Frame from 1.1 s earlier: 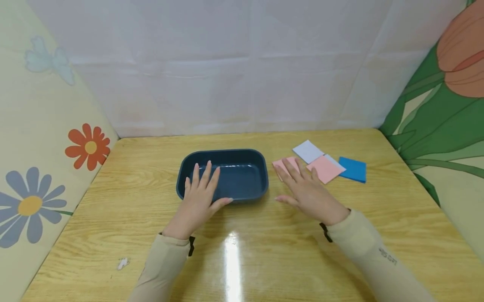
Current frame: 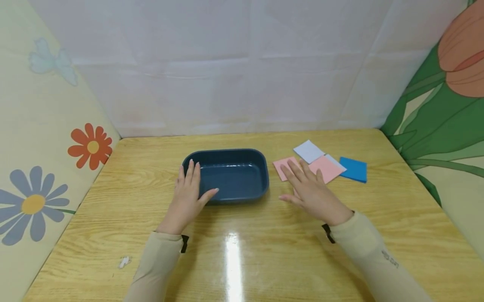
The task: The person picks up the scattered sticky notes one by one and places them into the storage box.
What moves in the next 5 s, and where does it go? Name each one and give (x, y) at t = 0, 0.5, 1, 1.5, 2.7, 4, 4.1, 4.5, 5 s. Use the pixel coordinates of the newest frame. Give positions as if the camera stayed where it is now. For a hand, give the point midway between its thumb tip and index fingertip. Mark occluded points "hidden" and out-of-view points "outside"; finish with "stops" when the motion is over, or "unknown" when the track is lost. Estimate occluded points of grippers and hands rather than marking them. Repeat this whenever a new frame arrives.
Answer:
left hand: (208, 177) (200, 176) (192, 175) (183, 175) stops

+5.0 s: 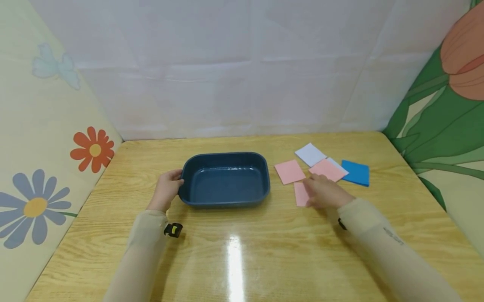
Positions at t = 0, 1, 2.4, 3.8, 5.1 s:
pink sticky note pad: (307, 194) (313, 194) (304, 180) (286, 169) (261, 159)
right hand: (307, 195) (312, 191) (304, 163) (285, 154) (260, 143)

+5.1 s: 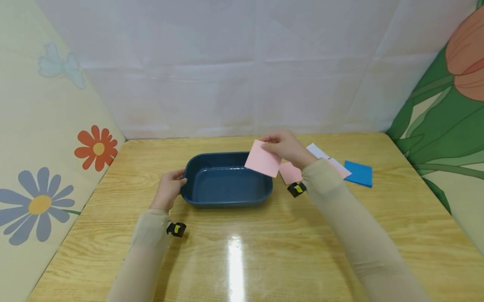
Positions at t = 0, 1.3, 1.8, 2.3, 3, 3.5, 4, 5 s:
pink sticky note pad: (264, 159) (239, 159) (231, 169) (229, 175) (234, 179) (236, 183) stops
right hand: (263, 143) (240, 144) (233, 155) (231, 162) (237, 164) (241, 158) (245, 155) (266, 152)

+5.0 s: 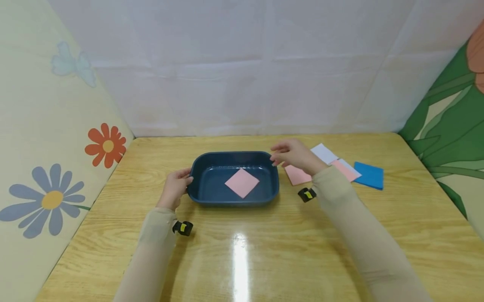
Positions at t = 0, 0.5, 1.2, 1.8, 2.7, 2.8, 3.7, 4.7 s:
right hand: (273, 152) (280, 154) (286, 157) (292, 160) (299, 165) (300, 164) (303, 167) (299, 176)

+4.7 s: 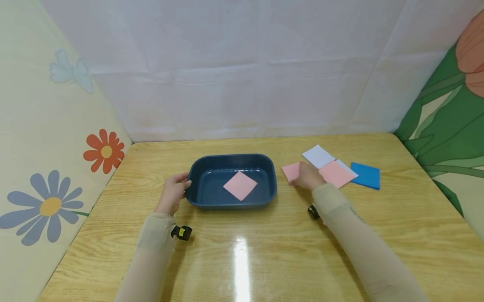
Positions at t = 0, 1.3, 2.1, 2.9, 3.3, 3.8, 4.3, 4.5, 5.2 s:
pink sticky note pad: (296, 173) (302, 173) (306, 169) (307, 162) (304, 161) (298, 156) (291, 153) (288, 152) (276, 150)
right hand: (297, 177) (308, 168) (317, 158) (317, 146) (312, 145) (303, 139) (295, 135) (292, 135) (278, 133)

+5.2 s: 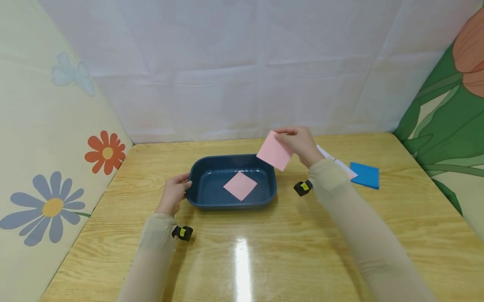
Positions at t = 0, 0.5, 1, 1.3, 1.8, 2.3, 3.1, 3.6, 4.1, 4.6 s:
pink sticky note pad: (276, 150) (264, 151) (256, 153) (250, 154) (239, 157) (229, 163) (221, 178) (223, 182) (226, 184) (228, 186)
right hand: (277, 133) (265, 134) (256, 136) (250, 137) (239, 140) (228, 149) (217, 167) (217, 173) (221, 174) (229, 165)

